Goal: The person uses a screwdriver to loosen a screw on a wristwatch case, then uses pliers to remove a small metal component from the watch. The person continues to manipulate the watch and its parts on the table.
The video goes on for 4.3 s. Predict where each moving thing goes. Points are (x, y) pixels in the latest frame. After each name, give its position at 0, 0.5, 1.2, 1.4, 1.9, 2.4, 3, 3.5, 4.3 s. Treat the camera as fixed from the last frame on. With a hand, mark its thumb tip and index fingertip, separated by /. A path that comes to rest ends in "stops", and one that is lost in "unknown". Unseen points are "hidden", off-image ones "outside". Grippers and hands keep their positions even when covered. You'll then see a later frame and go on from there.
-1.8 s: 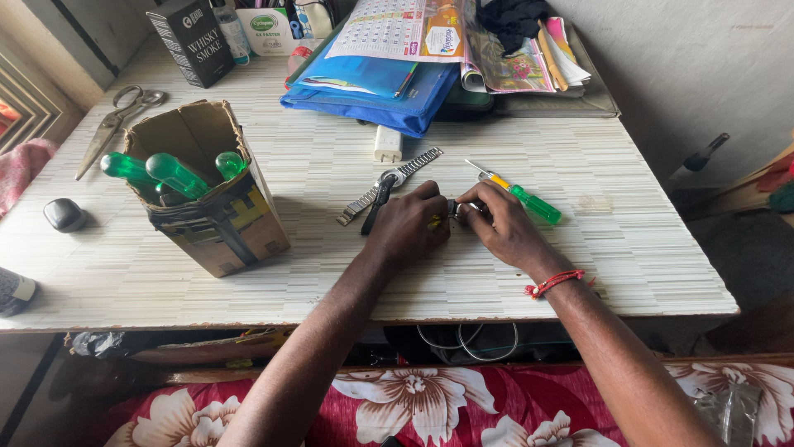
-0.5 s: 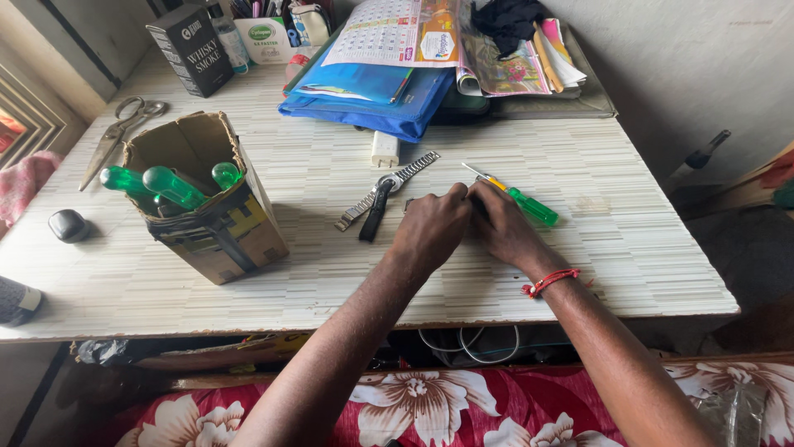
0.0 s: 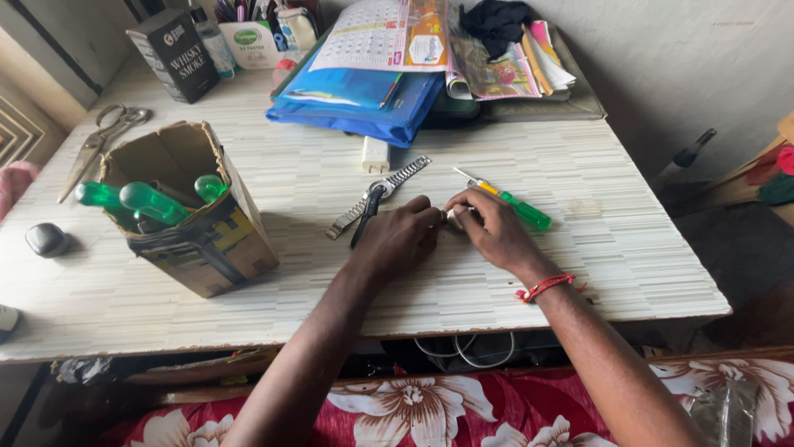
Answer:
small yellow screwdriver: hidden (422, 211) (412, 202) (413, 209) (419, 227) stops
left hand: (433, 232)/(432, 227) (442, 220)/(435, 202) (419, 215)/(421, 186) (416, 220)/(427, 199) (429, 235)/(436, 218) stops

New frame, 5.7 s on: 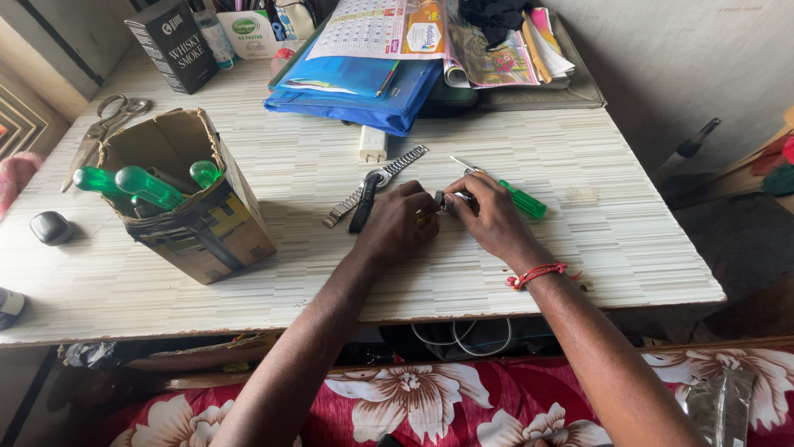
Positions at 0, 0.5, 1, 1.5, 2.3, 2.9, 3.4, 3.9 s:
small yellow screwdriver: (422, 215) (435, 212) (428, 211) (422, 190) (417, 199) (414, 197) (405, 211) (397, 224)
black watch strap with buckle and pale lining: (440, 199) hidden hidden hidden hidden hidden (431, 194) (417, 200)
left hand: (436, 223)/(434, 212) (441, 221)/(439, 209) (441, 216)/(438, 201) (436, 192)/(437, 154) (446, 195)/(437, 192) (442, 197)/(442, 195) (430, 207)/(419, 171) (255, 183)/(246, 161)
right hand: (448, 198)/(449, 194) (453, 191)/(455, 192) (448, 184)/(454, 178) (451, 194)/(449, 180) (448, 188)/(450, 199) (455, 179)/(452, 200) (447, 185)/(452, 196) (442, 196)/(454, 193)

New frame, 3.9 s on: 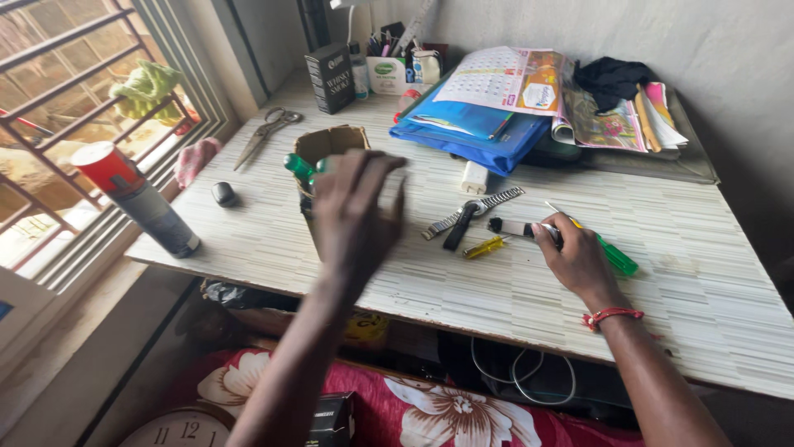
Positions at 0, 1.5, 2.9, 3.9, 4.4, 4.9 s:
wristwatch with round silver case: (538, 231) (546, 227) (570, 207) (564, 212) (559, 211) (555, 213)
blue-handled pliers: hidden (226, 23) (483, 221) (495, 210) stops
black watch strap with buckle and pale lining: (509, 227) (514, 224) (550, 193) (546, 202) (538, 201) (534, 200)
left hand: (401, 183)/(401, 165) outside (457, 249)/(456, 247) (473, 219)/(476, 215) (471, 222)/(472, 217) (465, 224)/(469, 219)
right hand: (534, 227)/(544, 228) (540, 222)/(544, 229) (571, 207)/(563, 206) (569, 208)/(556, 203) (563, 209)/(551, 205) (557, 212)/(550, 205)

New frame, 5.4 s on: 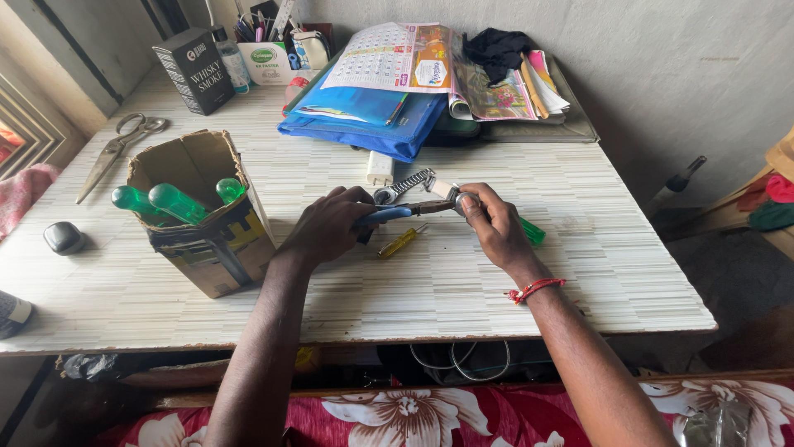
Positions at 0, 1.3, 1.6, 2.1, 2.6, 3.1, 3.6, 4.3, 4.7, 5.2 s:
wristwatch with round silver case: (464, 201) (467, 202) (470, 207) (469, 211) (467, 218) (464, 213) (456, 209) (450, 203) stops
blue-handled pliers: (402, 212) (405, 216) (411, 221) (407, 224) (410, 228) (407, 221) (406, 222) (404, 219) (402, 217) (395, 217)
black watch strap with buckle and pale lining: (440, 187) (437, 195) (443, 202) (441, 202) (442, 208) (436, 194) (434, 196) (431, 196) (427, 198) hidden
left hand: (368, 228)/(377, 222) (390, 243)/(377, 206) (401, 231)/(402, 208) (408, 239)/(376, 227) (409, 238)/(374, 234) (410, 234)/(373, 214) (398, 240)/(375, 214) (395, 245)/(375, 225) (393, 244)/(376, 227) (387, 247)/(373, 239)
right hand: (465, 199)/(457, 193) (451, 210)/(455, 178) (444, 223)/(462, 194) (446, 227)/(467, 195) (445, 233)/(466, 207) (453, 222)/(458, 199) (462, 216)/(461, 213) (465, 203)/(458, 200) (466, 207)/(453, 194) (460, 205)/(443, 193)

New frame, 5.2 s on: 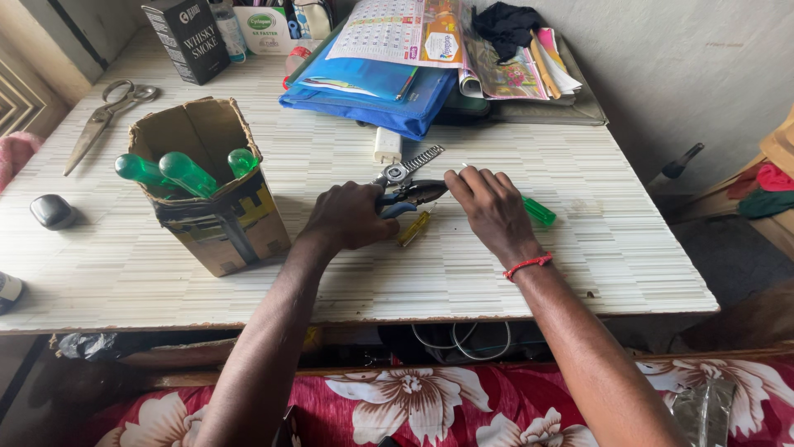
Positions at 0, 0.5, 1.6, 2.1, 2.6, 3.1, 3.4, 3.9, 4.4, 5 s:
wristwatch with round silver case: (461, 184) (461, 183) (470, 179) (472, 179) (471, 175) (474, 171) (474, 168) (474, 172) (470, 175) (464, 175)
blue-handled pliers: (403, 197) (402, 201) (404, 200) (406, 197) (405, 189) (390, 177) (374, 162) (404, 182) (409, 192) (405, 190)
black watch strap with buckle and pale lining: hidden hidden (448, 169) (449, 167) (452, 151) (442, 156) (444, 146) (459, 178) (460, 185) (456, 186)
left hand: (394, 228)/(379, 219) (383, 230)/(376, 219) (390, 219)/(380, 213) (393, 218)/(387, 207) (388, 211)/(384, 201) (379, 198)/(371, 188) (368, 186)/(357, 180) (391, 205)/(384, 192) stops
right hand: (469, 186)/(453, 174) (461, 185)/(460, 180) (479, 172)/(478, 185) (479, 171)/(472, 189) (471, 180)/(461, 180) (476, 178)/(469, 164) (476, 178)/(471, 156) (484, 172)/(475, 162) (480, 172)/(471, 162) (475, 174)/(467, 164)

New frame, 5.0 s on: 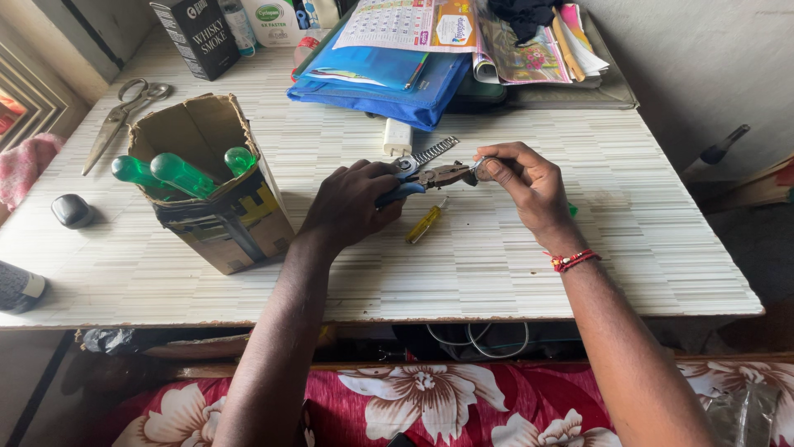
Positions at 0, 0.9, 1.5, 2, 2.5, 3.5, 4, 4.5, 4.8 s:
wristwatch with round silver case: (478, 166) (480, 172) (486, 176) (486, 177) (483, 180) (484, 177) (492, 162) (508, 158) (504, 160)
blue-handled pliers: (416, 183) (416, 193) (420, 201) (423, 201) (421, 203) (425, 200) (421, 195) (413, 187) (413, 184)
black watch strap with buckle and pale lining: (469, 178) (457, 171) (454, 173) (452, 176) (447, 174) (459, 175) (455, 170) (466, 170) (465, 181)
left hand: (403, 205)/(397, 186) (402, 209)/(393, 183) (410, 224)/(399, 205) (408, 223)/(401, 205) (410, 227)/(399, 205) (408, 224)/(403, 211) (403, 225)/(405, 186) (394, 213)/(393, 193) (399, 209)/(397, 193)
right hand: (490, 165)/(481, 155) (483, 175)/(475, 158) (473, 179)/(476, 179) (472, 175)/(477, 178) (471, 177)/(477, 179) (482, 167)/(481, 174) (496, 155)/(488, 166) (510, 145)/(501, 156) (507, 153)/(494, 136)

